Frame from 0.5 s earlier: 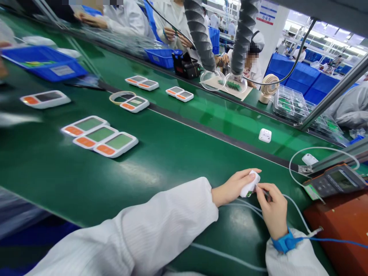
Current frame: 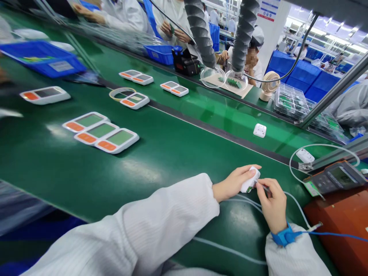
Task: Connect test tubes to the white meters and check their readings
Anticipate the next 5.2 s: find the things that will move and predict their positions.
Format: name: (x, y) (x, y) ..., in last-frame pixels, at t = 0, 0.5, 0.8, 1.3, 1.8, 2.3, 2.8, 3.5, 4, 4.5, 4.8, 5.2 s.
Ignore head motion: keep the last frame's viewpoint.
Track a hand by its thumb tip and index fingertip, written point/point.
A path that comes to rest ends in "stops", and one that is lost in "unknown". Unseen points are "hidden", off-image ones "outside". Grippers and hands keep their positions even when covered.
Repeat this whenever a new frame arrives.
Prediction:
white meter with orange buttons: (250, 180) (250, 180) (251, 181) (251, 183) (251, 181) (251, 182) (251, 182) (265, 172) (277, 166) stops
white meter with orange buttons: (117, 140) (117, 140) (117, 140) (117, 140) (117, 140) (117, 140) (117, 140) (117, 140) (117, 140) (153, 145) (171, 148) (228, 158)
translucent flexible test tube: (294, 199) (292, 196) (292, 196) (291, 197) (292, 197) (292, 196) (292, 197) (287, 178) (298, 197) stops
translucent flexible test tube: (248, 199) (248, 199) (248, 199) (248, 199) (248, 199) (248, 199) (248, 199) (248, 199) (248, 199) (278, 216) (282, 216) (292, 225)
left hand: (259, 170)/(262, 168) (259, 172)/(262, 169) (260, 174)/(263, 171) (260, 176)/(263, 171) (260, 173)/(262, 170) (259, 175)/(262, 170) (258, 176)/(260, 173) (261, 183)/(257, 162) (258, 174)/(257, 173) unknown
right hand: (259, 184)/(256, 184) (259, 185)/(256, 187) (259, 185)/(256, 189) (258, 186)/(256, 191) (259, 184)/(256, 188) (258, 186)/(255, 190) (259, 185)/(256, 190) (268, 178)/(267, 173) (263, 181)/(265, 176) (243, 195)/(242, 200) (251, 197)/(237, 184) (254, 191)/(251, 192)

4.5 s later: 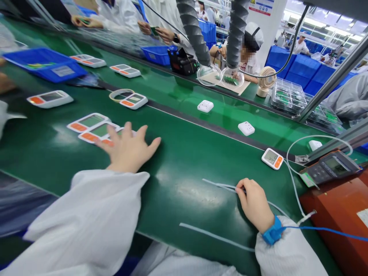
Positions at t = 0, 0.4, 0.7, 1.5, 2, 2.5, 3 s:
white meter with orange buttons: (153, 143) (170, 145) (225, 153) (247, 174) stops
translucent flexible test tube: (270, 204) (272, 205) (279, 210) (261, 178) stops
right hand: (239, 188)/(238, 192) (246, 188)/(233, 177) (248, 182)/(245, 183) (257, 177)/(255, 177) stops

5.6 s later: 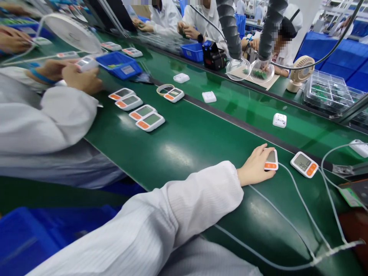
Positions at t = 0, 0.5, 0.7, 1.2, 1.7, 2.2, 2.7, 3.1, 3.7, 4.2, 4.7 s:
white meter with orange buttons: (271, 159) (270, 159) (272, 163) (276, 167) (283, 163) stops
left hand: (273, 173)/(274, 149) (272, 173)/(275, 150) (275, 176)/(277, 153) (284, 185)/(283, 153) (282, 171)/(279, 154) stops

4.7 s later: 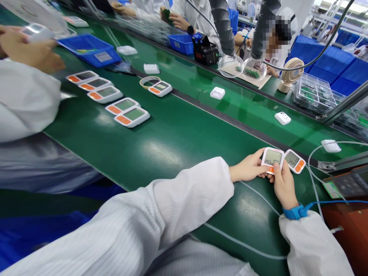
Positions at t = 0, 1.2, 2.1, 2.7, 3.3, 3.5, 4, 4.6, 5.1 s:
white meter with orange buttons: (273, 160) (269, 155) stops
white meter with orange buttons: (132, 117) (132, 117) (128, 114) (210, 133) (267, 178) (265, 176) stops
translucent flexible test tube: (263, 198) (263, 198) (273, 172) (272, 179) (277, 182) (276, 183) stops
left hand: (272, 170)/(272, 151) (267, 160)/(265, 144) (167, 114)/(147, 107) (217, 138)/(212, 123) (265, 164)/(273, 166) (267, 168)/(275, 163) (266, 166)/(276, 162) (266, 168)/(277, 161) (265, 165)/(276, 162)
right hand: (275, 163)/(273, 156) (271, 165)/(276, 159) (268, 172)/(270, 158) (283, 191)/(274, 180) (272, 182)/(269, 180) (272, 183)/(269, 183) stops

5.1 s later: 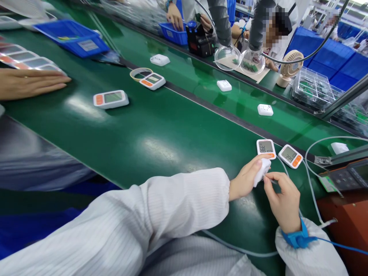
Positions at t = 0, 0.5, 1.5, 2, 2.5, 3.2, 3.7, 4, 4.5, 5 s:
white meter with orange buttons: (262, 171) (262, 172) (264, 168) (271, 169) stops
translucent flexible test tube: (272, 180) (272, 181) (286, 173) hidden hidden hidden hidden hidden hidden hidden
left hand: (262, 160)/(274, 158) (263, 162)/(274, 158) (266, 161)/(264, 149) (271, 184)/(275, 154) stops
right hand: (267, 179)/(264, 180) (266, 179)/(264, 180) (256, 184)/(268, 166) (275, 176)/(279, 160) stops

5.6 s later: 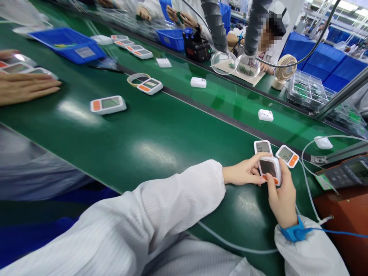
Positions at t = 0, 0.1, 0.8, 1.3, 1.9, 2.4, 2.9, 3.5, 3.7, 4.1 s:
white meter with orange buttons: (270, 169) (275, 168) (275, 173) stops
white meter with orange buttons: (108, 104) (108, 104) (108, 104) (108, 104) (180, 125) (252, 150) (257, 160) (257, 165) (257, 169) (256, 169)
translucent flexible test tube: hidden hidden (299, 172) (303, 184) stops
translucent flexible test tube: (238, 248) (238, 248) (238, 248) (211, 236) (220, 210) (246, 215) (242, 223) (263, 219) (259, 218) (258, 219)
left hand: (266, 183)/(272, 155) (266, 182)/(272, 156) (258, 155)/(257, 154) (172, 110)/(165, 100) (185, 131)/(176, 118) (247, 153)/(247, 136) (256, 161)/(265, 155) (261, 169)/(265, 156) (262, 166)/(266, 160) (261, 164)/(267, 159)
right hand: (271, 174)/(278, 159) (280, 174)/(282, 160) (268, 178)/(271, 173) (215, 244)/(216, 237) (218, 227)/(219, 221) (259, 184)/(255, 186) (242, 191)/(246, 192) (266, 180)/(265, 178) stops

